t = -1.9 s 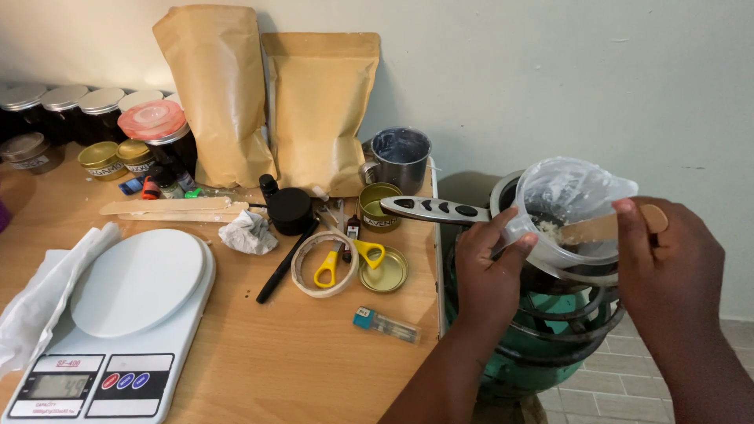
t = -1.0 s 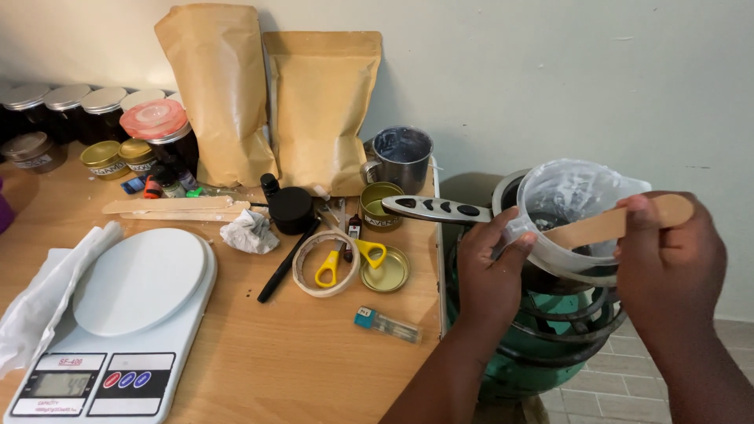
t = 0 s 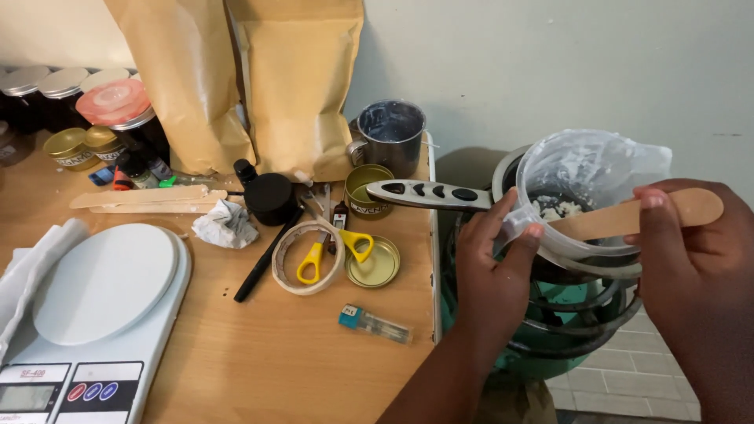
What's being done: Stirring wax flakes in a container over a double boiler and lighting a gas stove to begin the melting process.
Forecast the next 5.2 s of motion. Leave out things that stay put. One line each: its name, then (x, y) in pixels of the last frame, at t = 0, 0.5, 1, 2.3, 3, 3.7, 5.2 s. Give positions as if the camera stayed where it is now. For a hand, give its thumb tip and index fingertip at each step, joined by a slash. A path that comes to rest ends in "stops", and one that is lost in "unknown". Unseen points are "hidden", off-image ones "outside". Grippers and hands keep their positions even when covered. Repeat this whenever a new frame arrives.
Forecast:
flat wooden stirring stick: (630, 218) (623, 215) (627, 212) (585, 205) (588, 209) hidden (628, 201)
left hand: (534, 230)/(514, 193) (533, 231)/(514, 195) (550, 232)/(521, 196) (544, 233)/(523, 199) (544, 234)/(524, 201) (540, 232)/(518, 196) (539, 233)/(527, 203)
right hand: (658, 189)/(642, 199) (649, 192)/(632, 197) (654, 193)/(640, 193) (608, 182)/(599, 179) (624, 193)/(596, 195) (591, 226)/(560, 213) (663, 169)/(653, 208)

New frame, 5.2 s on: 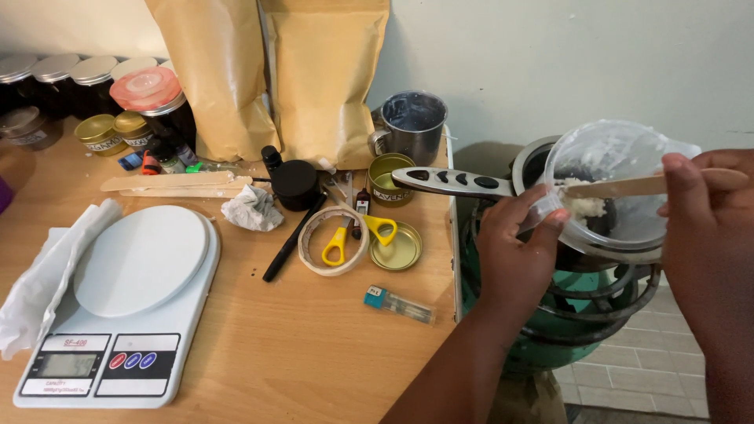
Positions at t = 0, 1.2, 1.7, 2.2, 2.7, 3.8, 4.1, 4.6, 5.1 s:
flat wooden stirring stick: (648, 185) (619, 192) (644, 183) (644, 186) (624, 205) (642, 189) (649, 187) (649, 178) (621, 186)
right hand: (684, 154)/(672, 192) (642, 159)/(626, 172) (711, 163)/(666, 170) (700, 152)/(643, 174) (650, 178)/(623, 187) (692, 158)/(665, 170) (697, 161)/(664, 171) (711, 161)/(654, 162) (651, 170)/(623, 176)

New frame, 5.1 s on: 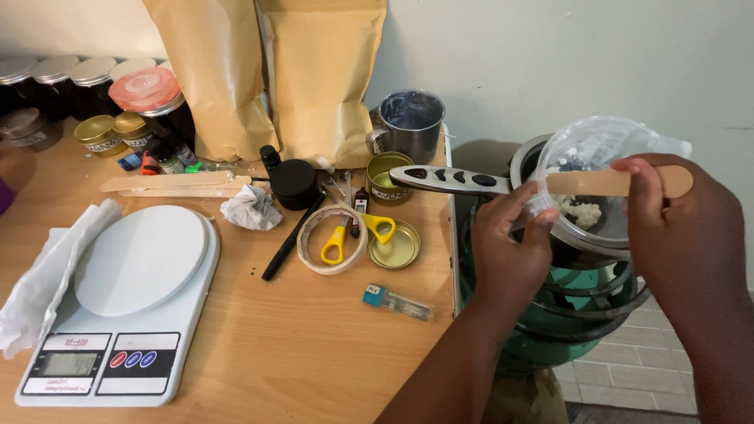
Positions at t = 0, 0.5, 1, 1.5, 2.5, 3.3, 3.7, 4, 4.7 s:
translucent plastic measuring jug: (606, 179) (609, 181) (600, 176) (595, 168) (606, 184) (597, 174) (593, 171) (597, 175) (605, 178)
flat wooden stirring stick: (617, 183) (648, 178) (619, 198) (615, 190) (634, 180) (643, 195) (640, 184) (656, 184) (653, 166)
right hand: (647, 166)/(620, 173) (723, 147)/(680, 161) (639, 159)/(611, 188) (631, 183)/(608, 189) (642, 154)/(645, 177) (667, 172)/(676, 172) (664, 168)/(675, 169) (681, 164)/(671, 165) (731, 175)/(699, 149)

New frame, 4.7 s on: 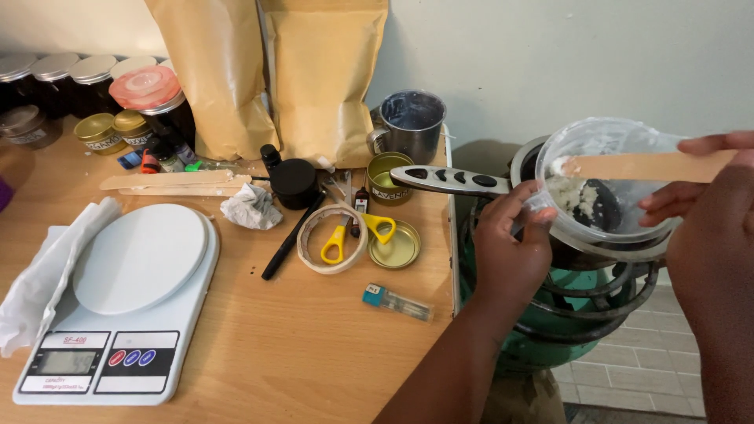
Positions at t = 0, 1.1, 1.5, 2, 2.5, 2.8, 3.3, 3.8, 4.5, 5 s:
translucent plastic measuring jug: (607, 179) (622, 188) (609, 186) (610, 186) (611, 181) (603, 179) (597, 176) (602, 181) (613, 188) (607, 186)
flat wooden stirring stick: (654, 167) (660, 164) (638, 174) (643, 181) (658, 182) (654, 177) (665, 185) (642, 185) (668, 190) (647, 182)
right hand: (732, 176)/(701, 151) (747, 158)/(713, 169) (658, 155)/(674, 156) (678, 153)/(667, 172) (712, 148)/(697, 172) (680, 152)/(680, 162) (714, 152)/(695, 167) (669, 156)/(672, 158) (716, 158)/(683, 173) (684, 157)/(659, 164)

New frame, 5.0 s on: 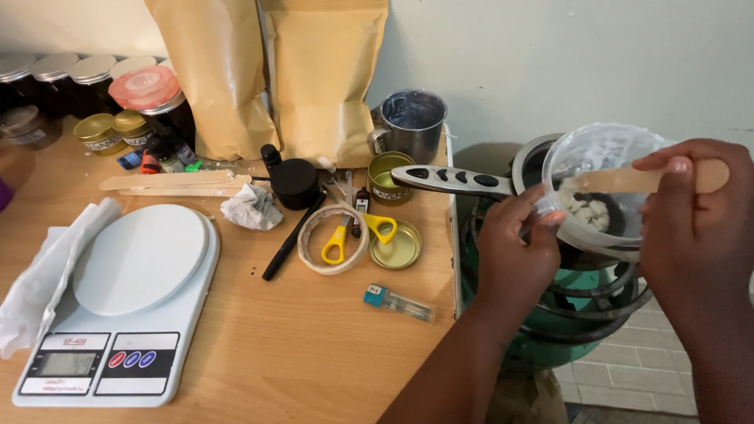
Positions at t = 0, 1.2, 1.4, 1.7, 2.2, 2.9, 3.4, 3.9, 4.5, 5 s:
translucent plastic measuring jug: (608, 185) (613, 186) (610, 186) (612, 186) (614, 173) (625, 186) (614, 189) stops
flat wooden stirring stick: (648, 180) (661, 180) (639, 191) (634, 194) (615, 193) (663, 170) (645, 182) (661, 183) (663, 171) (640, 179)
right hand: (686, 155)/(661, 163) (692, 151)/(674, 154) (661, 160)/(642, 160) (654, 165)/(634, 177) (641, 190)/(602, 191) outside/(711, 157) (654, 157)/(653, 176) (750, 153)/(704, 177) (717, 143)/(694, 169) (656, 166)/(658, 170)

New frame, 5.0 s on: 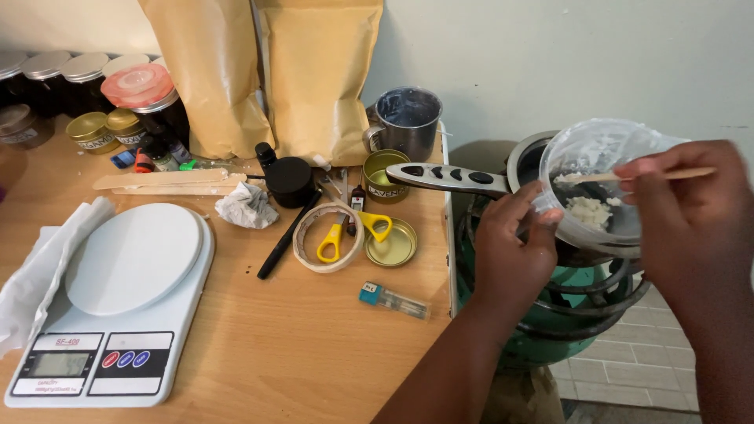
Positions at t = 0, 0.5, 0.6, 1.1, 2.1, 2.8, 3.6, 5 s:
flat wooden stirring stick: (634, 175) (634, 190) (649, 189) (659, 191) (640, 194) (634, 185) (651, 176) (656, 189)
right hand: (649, 162)/(651, 166) (656, 172)/(675, 138) (682, 158)/(691, 130) (681, 156)/(676, 157) (634, 156)/(654, 198) (651, 162)/(675, 168) (667, 150)/(673, 164) (674, 159)/(680, 161)

